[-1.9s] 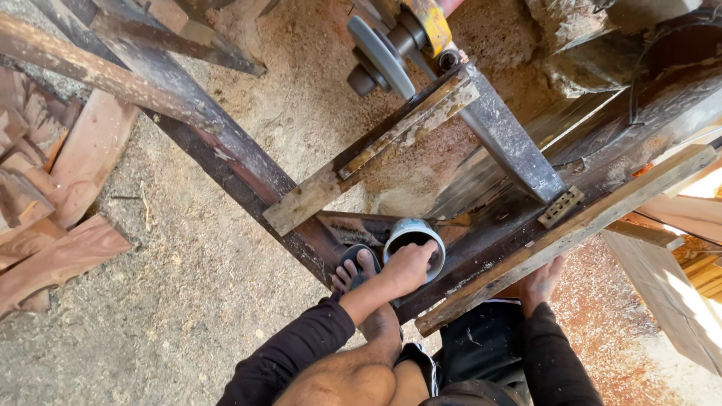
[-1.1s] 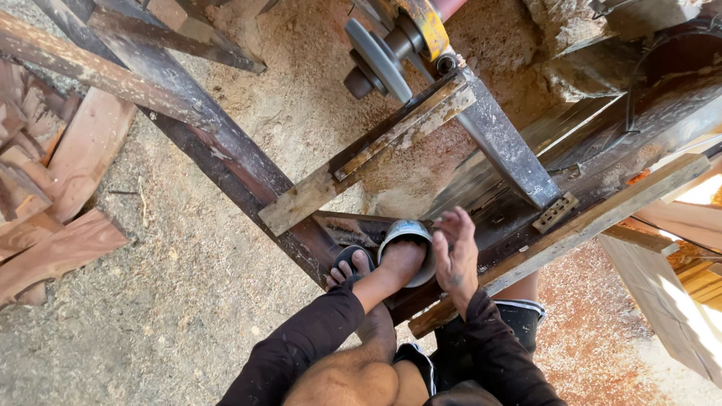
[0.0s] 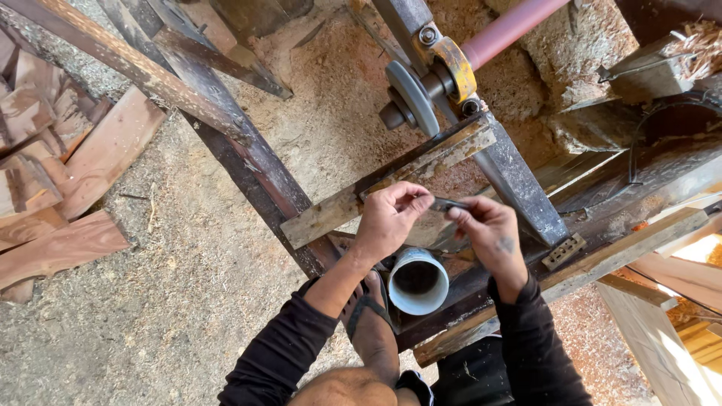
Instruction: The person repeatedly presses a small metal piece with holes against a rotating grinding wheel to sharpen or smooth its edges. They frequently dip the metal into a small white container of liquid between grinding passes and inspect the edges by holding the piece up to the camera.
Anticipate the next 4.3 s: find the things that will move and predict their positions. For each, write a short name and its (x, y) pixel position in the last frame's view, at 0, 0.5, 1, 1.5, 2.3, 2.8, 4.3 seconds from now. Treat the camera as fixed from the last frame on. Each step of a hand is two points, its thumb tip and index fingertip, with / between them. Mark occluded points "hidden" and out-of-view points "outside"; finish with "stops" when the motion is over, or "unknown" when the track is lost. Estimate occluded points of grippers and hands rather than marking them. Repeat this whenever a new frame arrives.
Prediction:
small flat metal blade with holes: (447, 205) (419, 156) (420, 152) (428, 145) (435, 137) (436, 135) (420, 149)
left hand: (430, 201)/(430, 196) (403, 161)/(399, 163) (404, 160)/(396, 163) (417, 153)/(409, 154) (407, 153)/(397, 155) (412, 151)/(402, 152) (413, 155)/(404, 157)
right hand: (453, 213)/(450, 206) (467, 137)/(472, 127) (438, 154)/(450, 129) (436, 148)/(448, 128) (451, 129)/(466, 113) (452, 128)/(466, 112) (426, 148)/(447, 114)

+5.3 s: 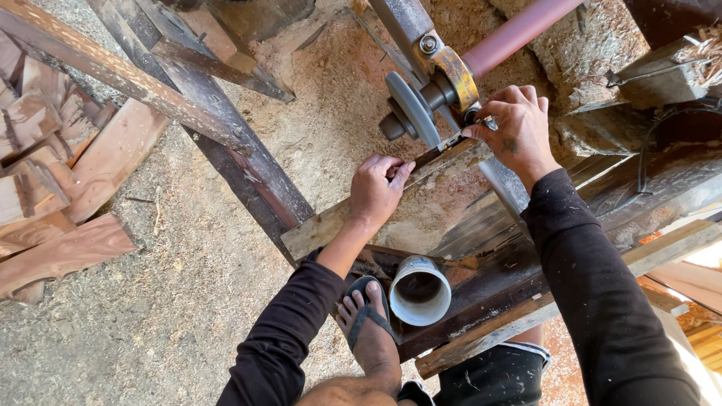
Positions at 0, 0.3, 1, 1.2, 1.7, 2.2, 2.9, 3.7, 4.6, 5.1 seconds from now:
small flat metal blade with holes: (448, 143) (445, 145) (426, 160) (421, 161) (425, 159) (443, 148) (443, 148) (420, 163) (442, 149) (449, 145)
right hand: (464, 136)/(478, 118) (460, 138)/(474, 120) (434, 157)/(471, 111) (427, 161)/(468, 111) (430, 160)/(464, 115) (459, 143)/(473, 125) (458, 142)/(471, 124) (426, 164)/(463, 119) (458, 145)/(473, 125) (465, 138)/(481, 118)

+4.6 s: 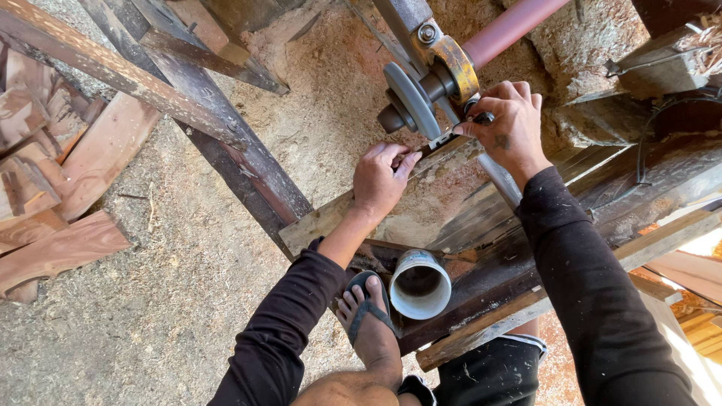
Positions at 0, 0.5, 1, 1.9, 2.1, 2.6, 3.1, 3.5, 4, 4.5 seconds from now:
small flat metal blade with holes: (440, 140) (448, 135) (436, 144) (413, 156) (422, 150) (443, 138) (449, 133) (437, 141) (416, 153) (423, 150)
left hand: (419, 155)/(407, 153) (418, 157)/(405, 155) (428, 151)/(417, 148) (405, 162)/(397, 163) (414, 156)/(406, 158) (420, 155)/(408, 152) (419, 155)/(407, 153) (431, 151)/(420, 147) (411, 160)/(402, 162) (415, 157)/(408, 157)
right hand: (457, 135)/(471, 115) (464, 129)/(480, 108) (447, 141)/(461, 121) (420, 155)/(465, 106) (429, 148)/(467, 104) (458, 132)/(475, 113) (465, 127)/(482, 107) (445, 140)/(463, 118) (425, 152)/(469, 104) (432, 148)/(465, 106)

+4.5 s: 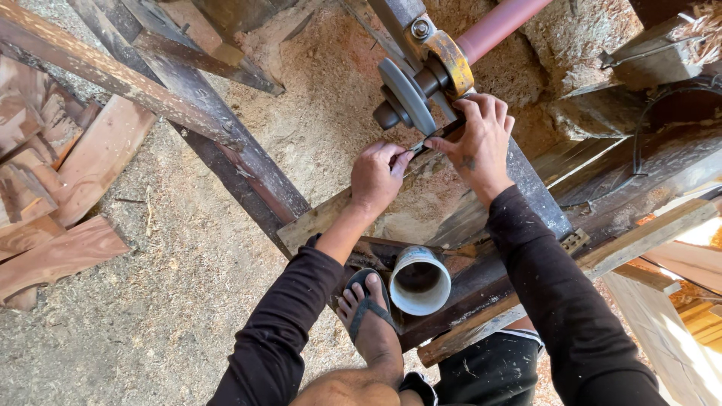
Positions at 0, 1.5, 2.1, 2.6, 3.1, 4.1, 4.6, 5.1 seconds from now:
small flat metal blade with holes: (417, 148) (430, 144) (414, 151) (469, 225) (462, 245) (477, 270) stops
left hand: (410, 155)/(402, 155) (422, 150)/(412, 148) (401, 158)/(395, 158) (448, 220)/(445, 216) (453, 255)/(447, 236) (463, 290)/(462, 270) (467, 297)/(464, 273) (467, 290)/(460, 269)
right hand: (427, 146)/(458, 103) (439, 142)/(455, 115) (445, 188)/(463, 165) (486, 237)/(493, 231) (482, 250)/(485, 238) (498, 283)/(506, 263) (494, 287)/(503, 265) (484, 283)/(499, 263)

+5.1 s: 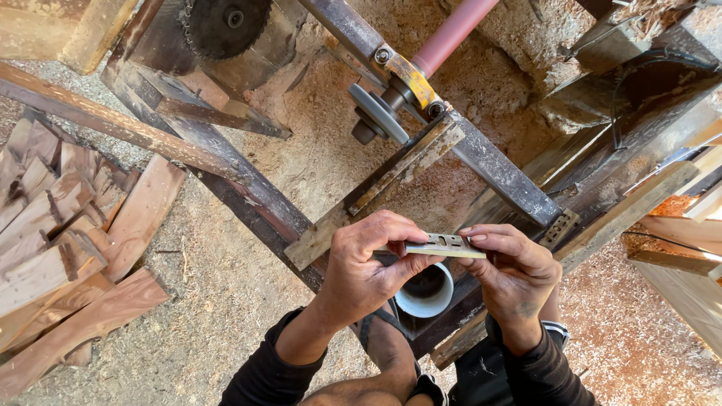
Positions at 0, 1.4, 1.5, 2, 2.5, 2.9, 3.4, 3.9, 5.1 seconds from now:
small flat metal blade with holes: (446, 245) (435, 219) (436, 216) (454, 219) (451, 220) (432, 234) (421, 222) hidden hidden
left hand: (436, 259)/(427, 240) (418, 231)/(418, 212) (424, 232)/(424, 212) (460, 257)/(448, 215) (455, 255)/(445, 216) (415, 239)/(416, 227) (408, 229)/(404, 227) (397, 256)/(402, 257) (439, 281)/(438, 280)
right hand: (464, 258)/(475, 237) (455, 226)/(458, 211) (456, 221)/(458, 205) (459, 222)/(452, 199) (458, 222)/(452, 198) (458, 239)/(457, 224) (439, 223)/(438, 216) (492, 172)/(496, 163) (479, 253)/(482, 249)

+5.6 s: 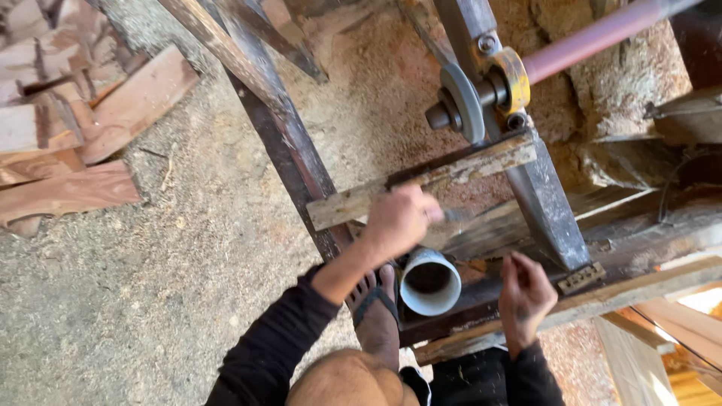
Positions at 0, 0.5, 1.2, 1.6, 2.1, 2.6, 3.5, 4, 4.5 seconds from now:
small flat metal blade with holes: (451, 214) (460, 156) (468, 153) (463, 156) (477, 149) (484, 145) (480, 149) (470, 155) (457, 159)
left hand: (437, 215)/(437, 218) (443, 163)/(440, 160) (459, 159)/(448, 159) (455, 174)/(449, 152) (436, 166)/(436, 162) (448, 157)/(443, 154) (475, 157)/(464, 151) (460, 158)/(450, 159) (448, 164)/(438, 165)
right hand: (509, 259)/(514, 254) (493, 169)/(511, 148) (479, 160)/(496, 135) (482, 152)/(498, 139) (493, 147)/(507, 133) (499, 142)/(515, 129) (493, 148)/(508, 132) (473, 155)/(510, 129) (463, 160)/(502, 126)

